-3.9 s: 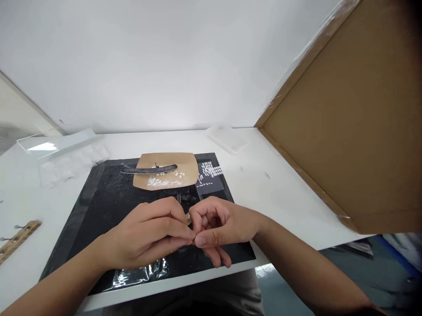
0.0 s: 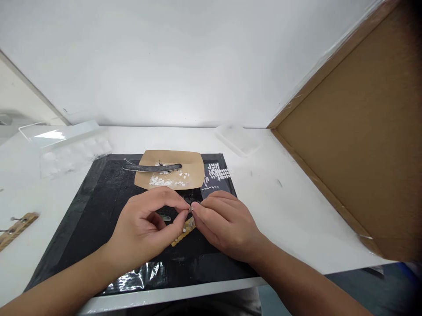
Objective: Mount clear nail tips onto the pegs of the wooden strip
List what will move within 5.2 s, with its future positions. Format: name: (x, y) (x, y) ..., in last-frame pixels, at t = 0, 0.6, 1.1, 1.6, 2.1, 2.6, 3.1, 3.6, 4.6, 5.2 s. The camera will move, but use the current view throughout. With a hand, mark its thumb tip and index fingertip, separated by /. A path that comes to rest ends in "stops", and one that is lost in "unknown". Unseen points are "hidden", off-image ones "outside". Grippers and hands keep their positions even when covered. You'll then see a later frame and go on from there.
small metal peg with white adhesive tab: (191, 208) (189, 209) (188, 209) (187, 212) (187, 214) (192, 210) (191, 211) (192, 213) (207, 201) (201, 215)
left hand: (184, 213)/(192, 212) (183, 214)/(185, 215) (184, 212)/(184, 216) (185, 213)/(181, 217) (184, 208)/(180, 213) (190, 215)/(193, 210) (187, 211)/(188, 215) (189, 207)/(185, 219) (163, 185)/(168, 185) (157, 172)/(163, 169)
right hand: (195, 210)/(193, 214) (194, 211)/(194, 216) (194, 211)/(194, 219) (191, 217)/(191, 217) (190, 219)/(191, 219) (196, 212)/(190, 212) (193, 214)/(190, 215) (197, 211)/(193, 215) (206, 202)/(203, 203) (198, 221)/(200, 218)

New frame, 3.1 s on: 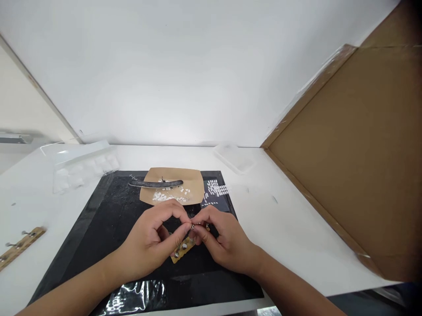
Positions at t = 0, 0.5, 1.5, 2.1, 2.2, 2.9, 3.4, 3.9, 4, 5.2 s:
small metal peg with white adhesive tab: (193, 225) (194, 227) (207, 216) (202, 230) (201, 231) (200, 233) (199, 234) (199, 234) (199, 235) (207, 234)
small metal peg with white adhesive tab: (184, 246) (184, 246) (184, 246) (184, 246) (184, 246) (184, 246) (184, 246) (183, 245) (183, 245) (192, 234)
short wooden strip with pegs: (185, 247) (185, 247) (185, 247) (185, 247) (185, 247) (185, 247) (188, 244) (190, 242) (190, 242) (194, 243)
left hand: (190, 225)/(190, 229) (191, 221)/(187, 233) (167, 200)/(172, 201) (162, 188)/(167, 186) (162, 187)/(168, 183) (192, 274)/(189, 233) (186, 258)/(186, 239) (184, 246)/(186, 246) (183, 247)/(186, 246) (184, 237)/(189, 237)
right hand: (195, 228)/(192, 229) (198, 226)/(195, 229) (206, 217)/(204, 218) (199, 237)/(201, 233) (198, 237)/(199, 233) (201, 236)/(199, 234) (200, 238)/(198, 236) (201, 240)/(201, 235) (201, 241)/(200, 235) (208, 250)/(204, 224)

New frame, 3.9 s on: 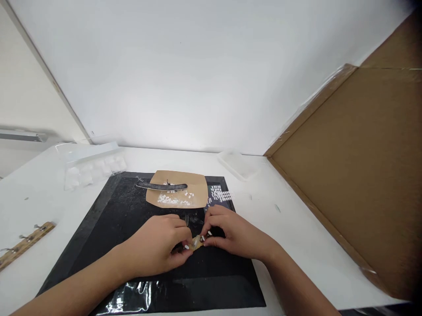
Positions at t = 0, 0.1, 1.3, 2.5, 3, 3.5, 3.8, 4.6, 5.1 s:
small metal peg with white adhesive tab: (202, 238) (203, 239) (209, 246) stops
small metal peg with white adhesive tab: (187, 248) (186, 248) (197, 236) (200, 234) (202, 230) (201, 231) (200, 229) (203, 239) (203, 239)
left hand: (187, 249)/(190, 249) (186, 249)/(189, 249) (190, 238)/(195, 239) (199, 239)/(197, 230) (195, 232)/(199, 227) (193, 233)/(196, 233) (193, 231)/(196, 230) (199, 239)/(209, 235) (200, 240)/(205, 236)
right hand: (205, 243)/(204, 239) (204, 244)/(204, 239) (211, 254)/(208, 228) (204, 240)/(201, 241) (203, 237)/(204, 237) (200, 236)/(200, 237) (203, 231)/(202, 237) (207, 236)/(215, 246) (206, 236)/(214, 245)

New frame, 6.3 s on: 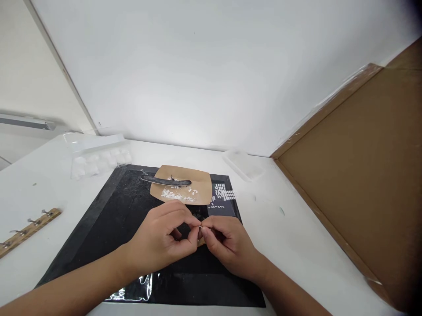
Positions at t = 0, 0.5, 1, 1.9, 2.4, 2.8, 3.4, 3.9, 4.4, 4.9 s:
small metal peg with white adhesive tab: (200, 228) (198, 226) (197, 225) (202, 226) (203, 229) (201, 226) (202, 224) (202, 222) (201, 220) (199, 218)
left hand: (196, 228)/(200, 228) (194, 224)/(196, 229) (193, 225)/(194, 231) (198, 229)/(201, 231) (200, 230)/(203, 233) (198, 226)/(200, 227) (195, 224)/(202, 221) (197, 223)/(204, 221) (197, 222)/(203, 219) (194, 221)/(199, 218)
right hand: (201, 230)/(199, 240) (200, 227)/(199, 242) (198, 227)/(196, 240) (204, 224)/(205, 243) (204, 229)/(200, 238) (203, 226)/(198, 235) (207, 224)/(201, 225) (206, 222)/(205, 220) (210, 217)/(203, 217) (211, 217)/(202, 215)

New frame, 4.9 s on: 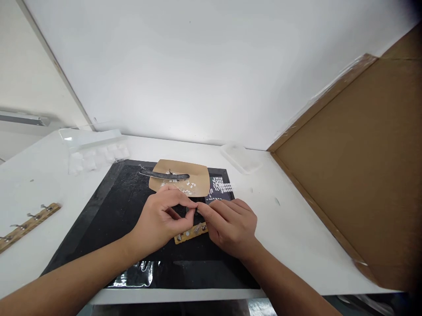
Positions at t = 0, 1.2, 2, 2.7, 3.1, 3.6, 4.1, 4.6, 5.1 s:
small metal peg with white adhesive tab: (196, 209) (196, 210) (193, 209) (189, 212) (191, 214) (197, 208) (199, 211) (197, 213) (198, 218)
left hand: (192, 211)/(197, 209) (193, 211)/(196, 209) (190, 213)/(191, 211) (187, 217)/(183, 215) (190, 218)/(186, 215) (196, 212)/(197, 209) (193, 213)/(200, 210) (186, 216)/(198, 217) (189, 219)/(197, 223)
right hand: (208, 208)/(199, 206) (206, 208)/(198, 207) (208, 208)/(198, 209) (202, 212)/(193, 213) (197, 213)/(193, 212) (201, 209)/(196, 208) (200, 212)/(195, 212) (200, 217)/(192, 218) (201, 215)/(192, 219)

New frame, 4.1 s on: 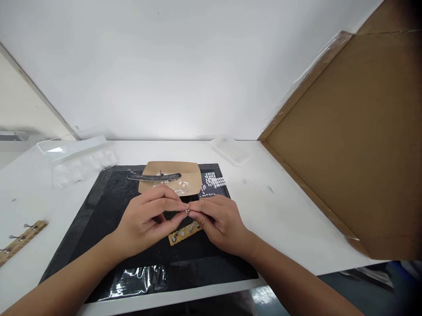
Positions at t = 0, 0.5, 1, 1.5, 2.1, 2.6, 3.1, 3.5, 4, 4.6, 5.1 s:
small metal peg with white adhesive tab: (188, 211) (187, 213) (188, 218) (189, 212) (190, 209) (192, 206) (192, 203) (191, 204) (194, 207) (183, 232) (184, 232)
left hand: (182, 214)/(188, 209) (176, 217)/(187, 218) (179, 220)/(187, 223) (177, 212)/(185, 214) (178, 217)/(184, 219) (166, 188)/(169, 186) (159, 177)/(160, 177) (162, 180)/(159, 180) (177, 213)/(178, 209) (177, 260)/(175, 228) (178, 258)/(173, 231)
right hand: (190, 212)/(185, 212) (190, 217)/(183, 218) (191, 215)/(184, 219) (194, 211)/(183, 220) (193, 209)/(182, 217) (192, 208)/(186, 208) (193, 207)/(184, 207) (192, 208)/(184, 208) (193, 207)/(185, 204) (178, 242)/(180, 236) (181, 243)/(180, 233)

